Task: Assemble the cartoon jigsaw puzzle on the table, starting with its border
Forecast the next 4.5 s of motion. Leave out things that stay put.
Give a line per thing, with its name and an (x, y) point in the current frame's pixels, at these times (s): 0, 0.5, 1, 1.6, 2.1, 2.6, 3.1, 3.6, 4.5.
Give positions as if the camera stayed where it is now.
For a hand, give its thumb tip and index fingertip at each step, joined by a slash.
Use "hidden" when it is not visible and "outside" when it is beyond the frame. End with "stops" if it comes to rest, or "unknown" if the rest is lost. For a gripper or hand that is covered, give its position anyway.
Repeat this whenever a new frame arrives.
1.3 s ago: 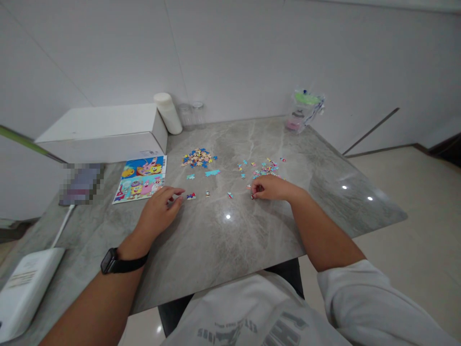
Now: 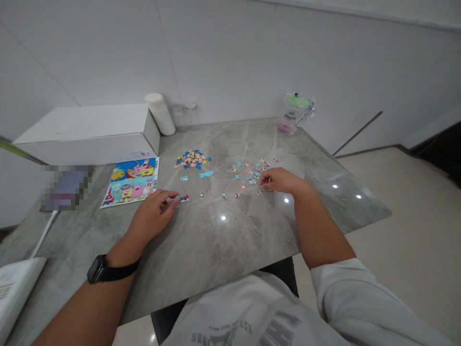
pale turquoise edge puzzle piece: hidden hidden hidden (252, 179) (252, 176) (249, 179) (239, 175) (195, 184) (190, 198)
left hand: (179, 200)/(179, 196) (179, 200)/(179, 197) (180, 200)/(180, 196) (180, 200)/(180, 197) (179, 201)/(180, 196) (178, 201)/(180, 196) (177, 201)/(181, 199) (180, 205)/(186, 201) (186, 210)/(191, 203)
right hand: (265, 187)/(262, 187) (261, 189)/(254, 190) (259, 186)/(253, 186) (254, 182)/(252, 181) (253, 179)/(250, 178) (252, 183)/(249, 183) (241, 179)/(239, 178) (198, 184)/(194, 186) (193, 195)/(191, 197)

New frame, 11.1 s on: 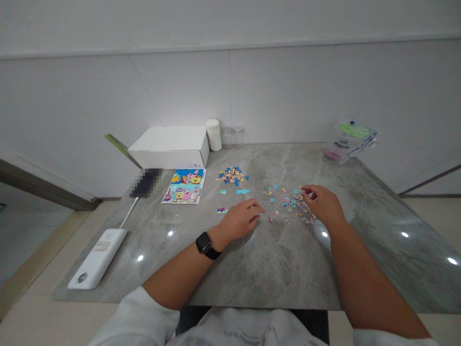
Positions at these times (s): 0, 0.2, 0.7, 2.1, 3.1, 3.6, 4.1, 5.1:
left hand: (258, 218)/(265, 214) (256, 219)/(263, 215) (257, 219)/(264, 216) (258, 221)/(265, 221) (269, 248)/(273, 246) (267, 242)/(273, 241) (266, 238)/(272, 240) (267, 238)/(273, 240)
right hand: (303, 194)/(301, 191) (302, 197)/(301, 195) (298, 203)/(298, 203) (322, 207)/(317, 206) (294, 199)/(291, 198) (295, 215)/(293, 216) (315, 211)/(312, 211) (313, 222)/(312, 220)

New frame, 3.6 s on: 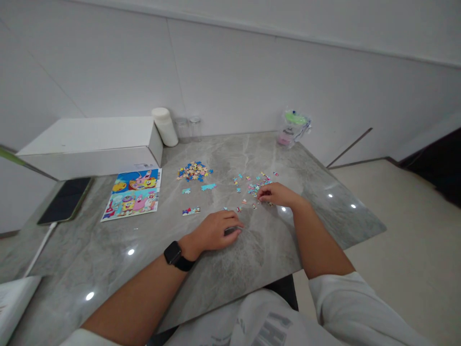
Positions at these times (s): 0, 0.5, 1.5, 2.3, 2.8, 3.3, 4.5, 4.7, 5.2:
yellow and white edge puzzle piece: hidden hidden (273, 198) (247, 186) (206, 199) (202, 205) (199, 210) stops
left hand: (239, 232)/(244, 230) (238, 229)/(244, 229) (238, 228)/(244, 229) (227, 208)/(232, 205) (197, 205)/(196, 202) (197, 206)/(197, 210) (194, 218)/(198, 214) stops
right hand: (260, 200)/(259, 201) (275, 192)/(273, 193) (275, 202)/(274, 201) (247, 186)/(247, 184) (204, 200)/(210, 199) (202, 208)/(206, 204) (204, 212)/(202, 211) stops

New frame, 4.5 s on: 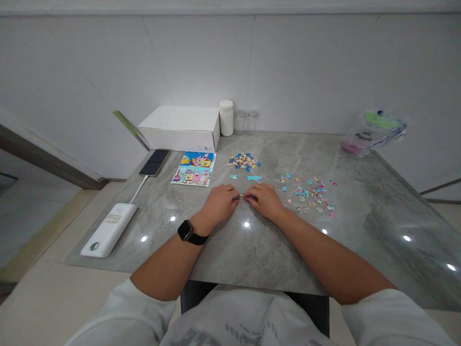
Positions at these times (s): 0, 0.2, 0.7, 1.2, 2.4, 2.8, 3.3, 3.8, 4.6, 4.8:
left hand: (238, 201)/(240, 199) (238, 202)/(240, 200) (239, 202)/(241, 200) (240, 203)/(244, 199) (237, 199)/(236, 200) (240, 198)/(240, 199) (255, 218)/(257, 219) (255, 221)/(257, 221) stops
right hand: (246, 199)/(245, 198) (246, 199)/(244, 198) (247, 199)/(244, 197) (247, 200)/(246, 199) (265, 183)/(262, 178) (333, 173)/(330, 168) (335, 183)/(331, 178) (331, 200)/(328, 198) (336, 199)/(332, 199) (340, 199)/(337, 199)

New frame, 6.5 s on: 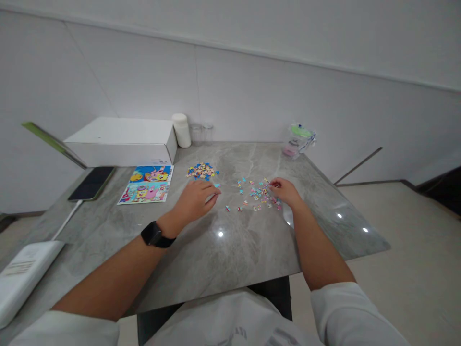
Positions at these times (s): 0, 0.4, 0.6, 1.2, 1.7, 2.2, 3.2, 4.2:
light blue edge puzzle piece: (270, 185) (237, 170) (225, 172) (222, 183) stops
left hand: (217, 196)/(220, 196) (215, 190)/(215, 185) (217, 194)/(215, 188) (220, 197)/(218, 190) (220, 198)/(218, 190) (220, 199)/(218, 191) (216, 195)/(215, 188) (220, 205)/(223, 205)
right hand: (271, 189)/(269, 187) (238, 172)/(238, 171) (225, 173)/(225, 172) (224, 184)/(221, 185) (223, 185)/(222, 185) (222, 185)/(222, 185) (225, 187)/(221, 187) (276, 174)/(274, 174)

